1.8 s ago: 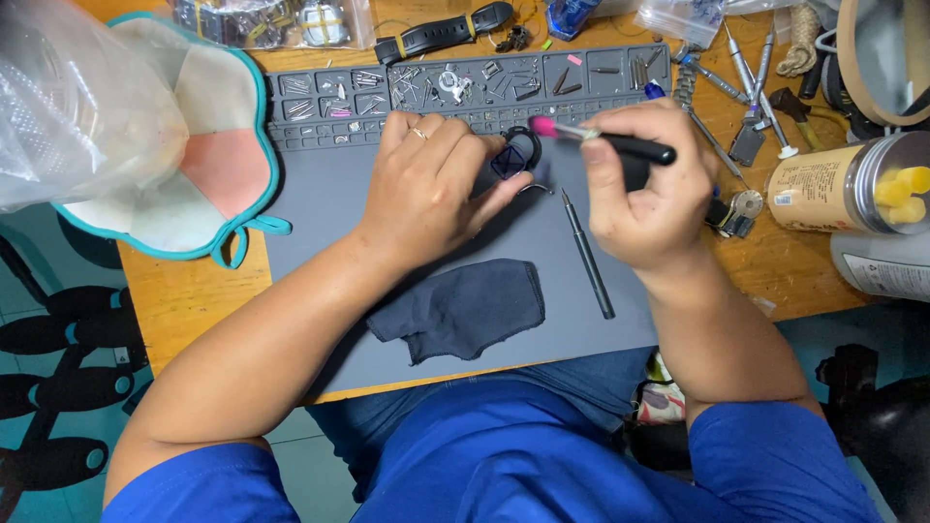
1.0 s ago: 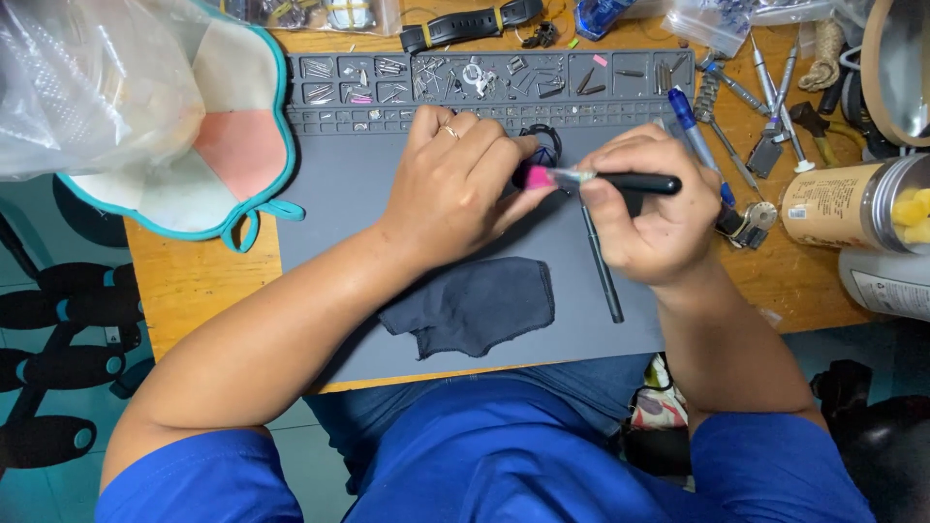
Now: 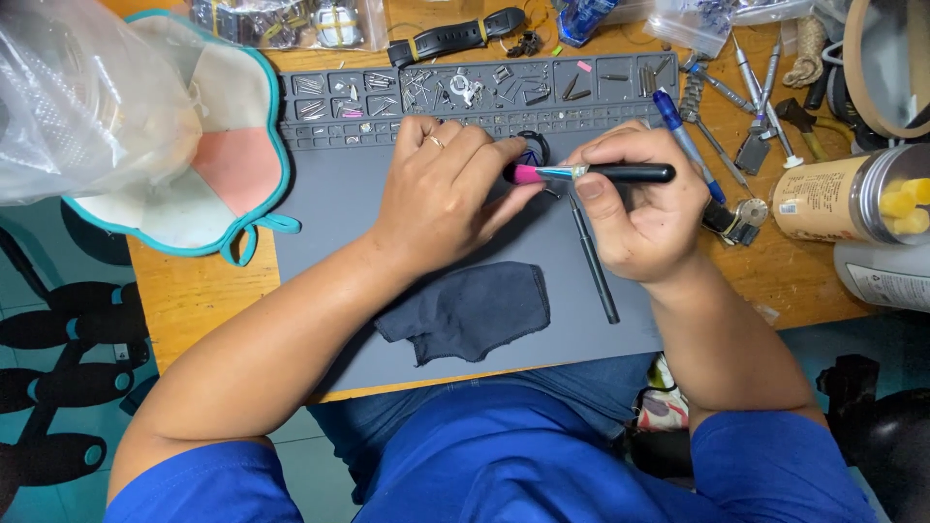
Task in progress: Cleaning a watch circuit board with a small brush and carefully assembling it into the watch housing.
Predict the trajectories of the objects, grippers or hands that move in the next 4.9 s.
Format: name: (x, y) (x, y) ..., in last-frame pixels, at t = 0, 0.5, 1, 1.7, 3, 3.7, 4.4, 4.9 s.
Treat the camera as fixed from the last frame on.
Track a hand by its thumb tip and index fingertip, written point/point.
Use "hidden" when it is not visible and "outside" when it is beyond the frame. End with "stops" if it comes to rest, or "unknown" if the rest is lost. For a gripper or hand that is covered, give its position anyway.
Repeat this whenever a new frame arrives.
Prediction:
small brush with pink bristles and black handle: (593, 173) (610, 164) (606, 164) (610, 165) (609, 176) (565, 190) (604, 155) (578, 197)
left hand: (543, 177)/(518, 148) (547, 180)/(517, 147) (547, 177)/(518, 149) (544, 177)/(522, 146) (546, 180)/(507, 157) (526, 171)/(504, 145) (533, 168)/(510, 138) (536, 181)/(514, 152)
right hand: (583, 177)/(592, 156) (604, 163)/(611, 146) (600, 167)/(610, 147) (606, 166)/(613, 148) (599, 175)/(608, 159) (550, 191)/(560, 172) (594, 155)/(603, 140) (564, 203)/(572, 181)

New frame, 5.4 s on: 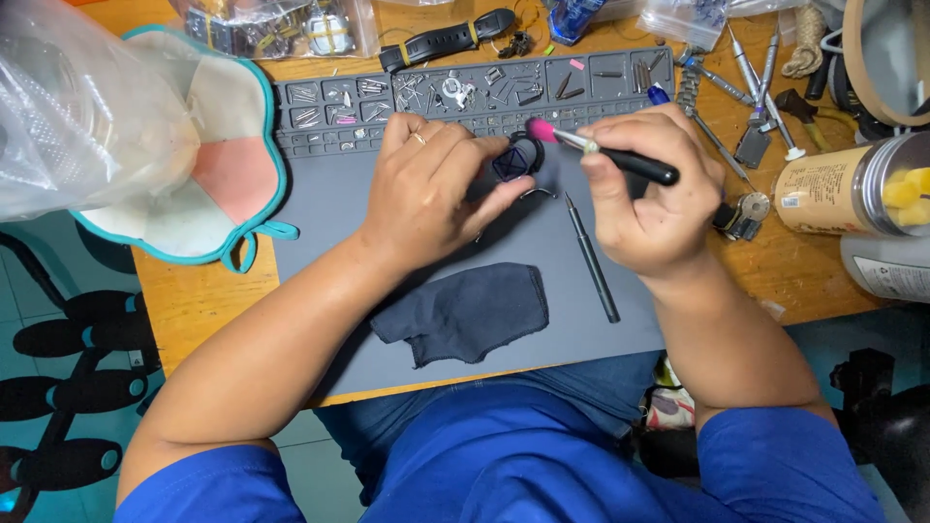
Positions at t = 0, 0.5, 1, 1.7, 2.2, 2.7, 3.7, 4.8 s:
small brush with pink bristles and black handle: (603, 151) (559, 188) (601, 165) (593, 179) (602, 169) (582, 188) (586, 160) (612, 148)
right hand: (590, 149)/(603, 135) (542, 188)/(554, 168) (587, 163)/(599, 149) (577, 179)/(586, 165) (592, 162)/(601, 151) (565, 178)/(574, 175) (576, 155)/(583, 146) (609, 154)/(616, 130)

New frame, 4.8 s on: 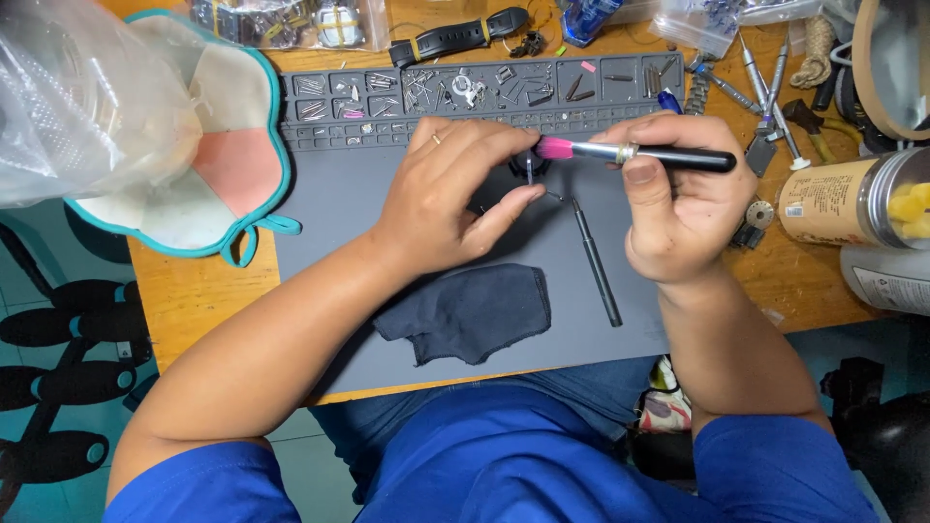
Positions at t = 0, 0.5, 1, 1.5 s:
small brush with pink bristles and black handle: (636, 154) (636, 160) (632, 174) (643, 169)
right hand: (635, 160)/(640, 135) (630, 167)/(640, 143) (630, 181)/(636, 154) (644, 172)/(648, 148)

